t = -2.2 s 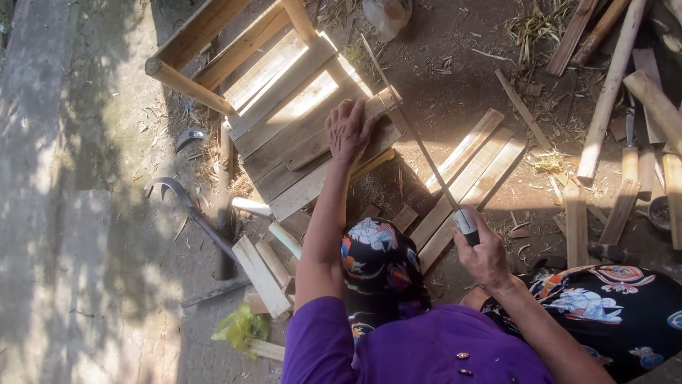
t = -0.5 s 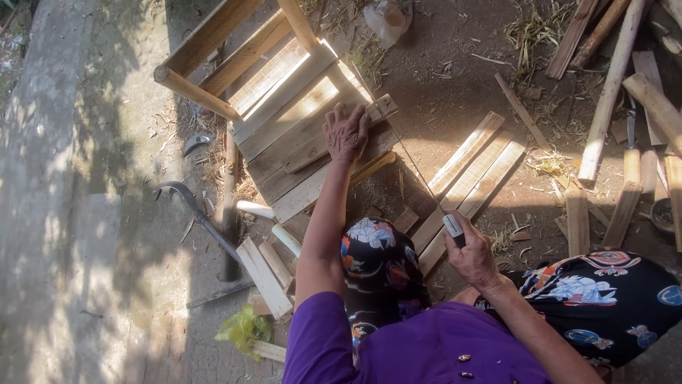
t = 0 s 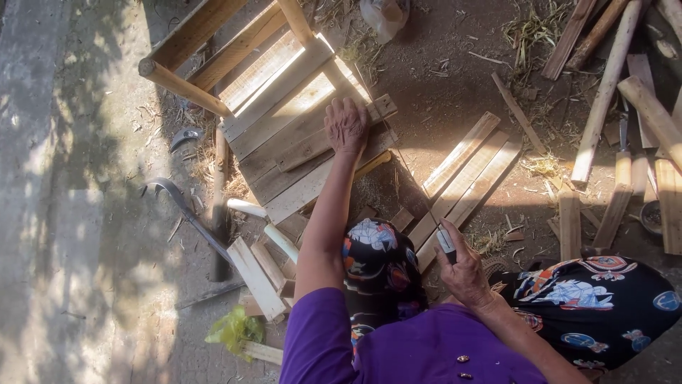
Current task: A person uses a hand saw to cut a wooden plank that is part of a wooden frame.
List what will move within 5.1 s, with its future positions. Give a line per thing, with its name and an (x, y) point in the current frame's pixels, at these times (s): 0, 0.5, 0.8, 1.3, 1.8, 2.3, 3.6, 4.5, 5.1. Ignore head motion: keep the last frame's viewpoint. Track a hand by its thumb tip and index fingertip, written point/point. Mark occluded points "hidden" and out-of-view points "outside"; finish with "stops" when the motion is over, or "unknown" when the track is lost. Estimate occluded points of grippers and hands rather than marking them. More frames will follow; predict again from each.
hand saw with black and white handle: (409, 176) (414, 180) (387, 130) (375, 106) (402, 155) (391, 131) (395, 138) (383, 115) (419, 183)
right hand: (436, 248)/(440, 221) (443, 251)/(446, 225) (420, 210)/(418, 190) (402, 175)/(402, 155) (434, 235)/(432, 213) (416, 207)/(416, 185) (421, 216)/(422, 196) (405, 192)/(409, 173) (451, 269)/(453, 242)

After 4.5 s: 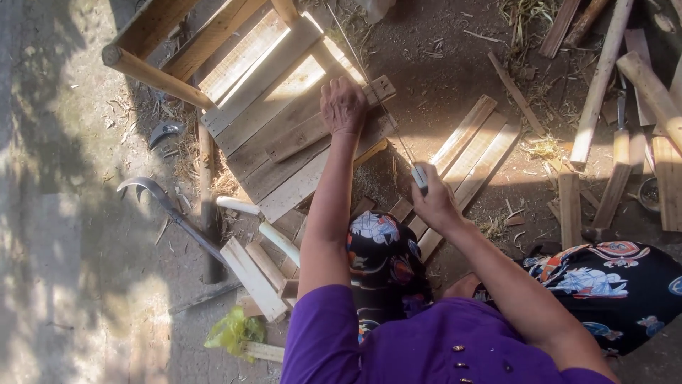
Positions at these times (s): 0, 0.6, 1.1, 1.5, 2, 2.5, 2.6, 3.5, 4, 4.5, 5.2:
hand saw with black and white handle: (380, 103) (420, 174) (379, 101) (414, 159) (385, 106) (387, 109) (373, 86) (372, 83) (371, 82) (372, 79) (366, 76)
right hand: (406, 184)/(409, 164) (456, 261)/(458, 234) (404, 170)/(407, 150) (446, 247)/(448, 224) (408, 184)/(410, 164) (413, 192)/(415, 173) (400, 161)/(402, 140) (395, 151)/(397, 132) (400, 156)/(401, 135) (400, 154)/(404, 130) (399, 163)/(402, 139)

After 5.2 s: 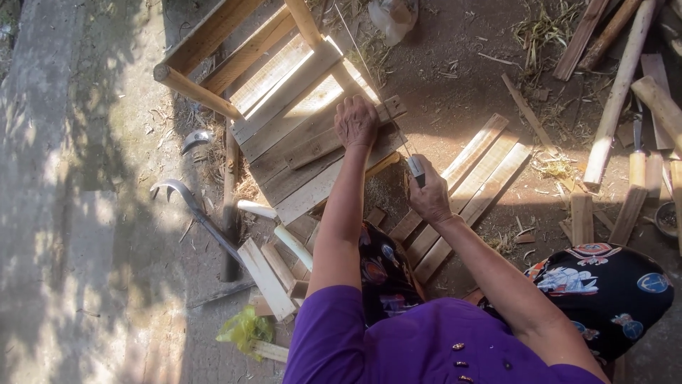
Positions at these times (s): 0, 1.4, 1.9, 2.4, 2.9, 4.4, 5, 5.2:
hand saw with black and white handle: (380, 98) (417, 157) (416, 159) (417, 167) (420, 170) (419, 169) (423, 172) (425, 176)
left hand: (367, 103)/(362, 108) (375, 132)/(362, 113) (371, 136)/(361, 114) (378, 133)/(367, 110) (376, 132)/(368, 108) (373, 103)/(367, 111) (365, 104)/(360, 110) (366, 103)/(362, 111)
right hand: (408, 177)/(412, 155) (448, 233)/(453, 213) (447, 234)/(451, 214) (444, 234)/(446, 214) (446, 240)/(450, 217) (447, 241)/(449, 219) (450, 243)/(453, 220) (452, 243)/(454, 220)

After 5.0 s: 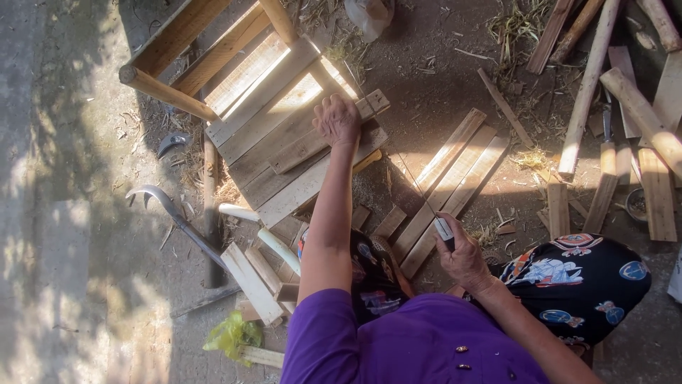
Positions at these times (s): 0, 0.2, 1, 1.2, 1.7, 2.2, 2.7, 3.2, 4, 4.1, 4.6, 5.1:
hand saw with black and white handle: (407, 169) (409, 172) (371, 110) (371, 108) (422, 187) (369, 100) (369, 100) (378, 121) (366, 97) (367, 98) (373, 100) (373, 106)
right hand: (436, 238)/(438, 215) (438, 238)/(439, 215) (397, 175)/(402, 155) (403, 178)/(403, 158) (464, 274)/(466, 247) (392, 162)/(395, 146) (395, 165)/(397, 145) (402, 198)/(404, 174) (393, 157)/(394, 134) (395, 163)/(397, 140) (398, 168)/(398, 148) (393, 163)/(396, 137)

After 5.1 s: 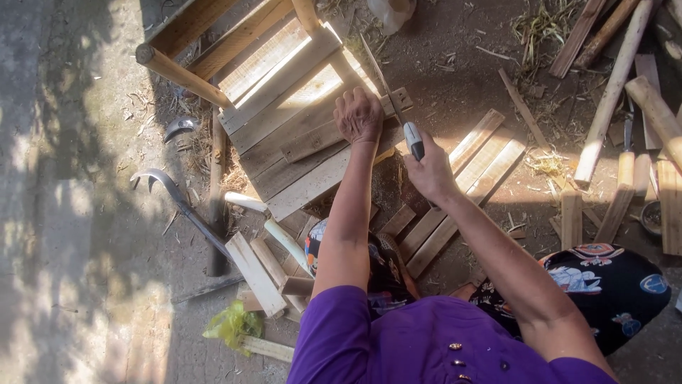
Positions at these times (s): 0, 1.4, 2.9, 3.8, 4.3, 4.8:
hand saw with black and white handle: (391, 98) (396, 105) (435, 123) (421, 135) (403, 123) (393, 109)
short wooden plank: (345, 125) (344, 131) (365, 150) (353, 136) (349, 136) (347, 132)
left hand: (368, 97)/(363, 101) (379, 130)/(371, 110) (392, 149)/(394, 131) (389, 129)/(387, 106) (373, 101)/(362, 115) (366, 103)/(360, 110)
right hand: (407, 158)/(411, 132) (413, 163)/(417, 137) (464, 221)/(476, 201) (448, 213)/(457, 192) (431, 203)/(439, 182) (421, 187)/(426, 167)

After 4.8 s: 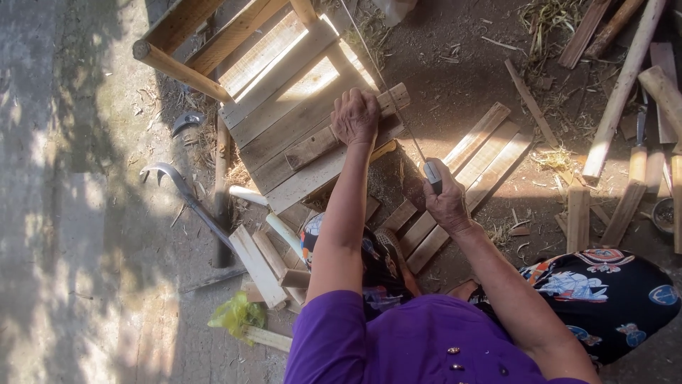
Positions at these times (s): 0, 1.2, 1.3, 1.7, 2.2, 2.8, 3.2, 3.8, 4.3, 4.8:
hand saw with black and white handle: (393, 101) (398, 108) (393, 101) (407, 118) (410, 122) (399, 116) (394, 106) (397, 111) (400, 118) (396, 107)
right hand: (422, 181)/(427, 161) (418, 192)/(427, 174) (411, 177)/(420, 158) (432, 200)/(441, 183) (433, 205)/(443, 187) (426, 201)/(435, 182) (423, 190)/(427, 171) (421, 190)/(429, 172) (424, 198)/(431, 179) (420, 198)/(425, 179)

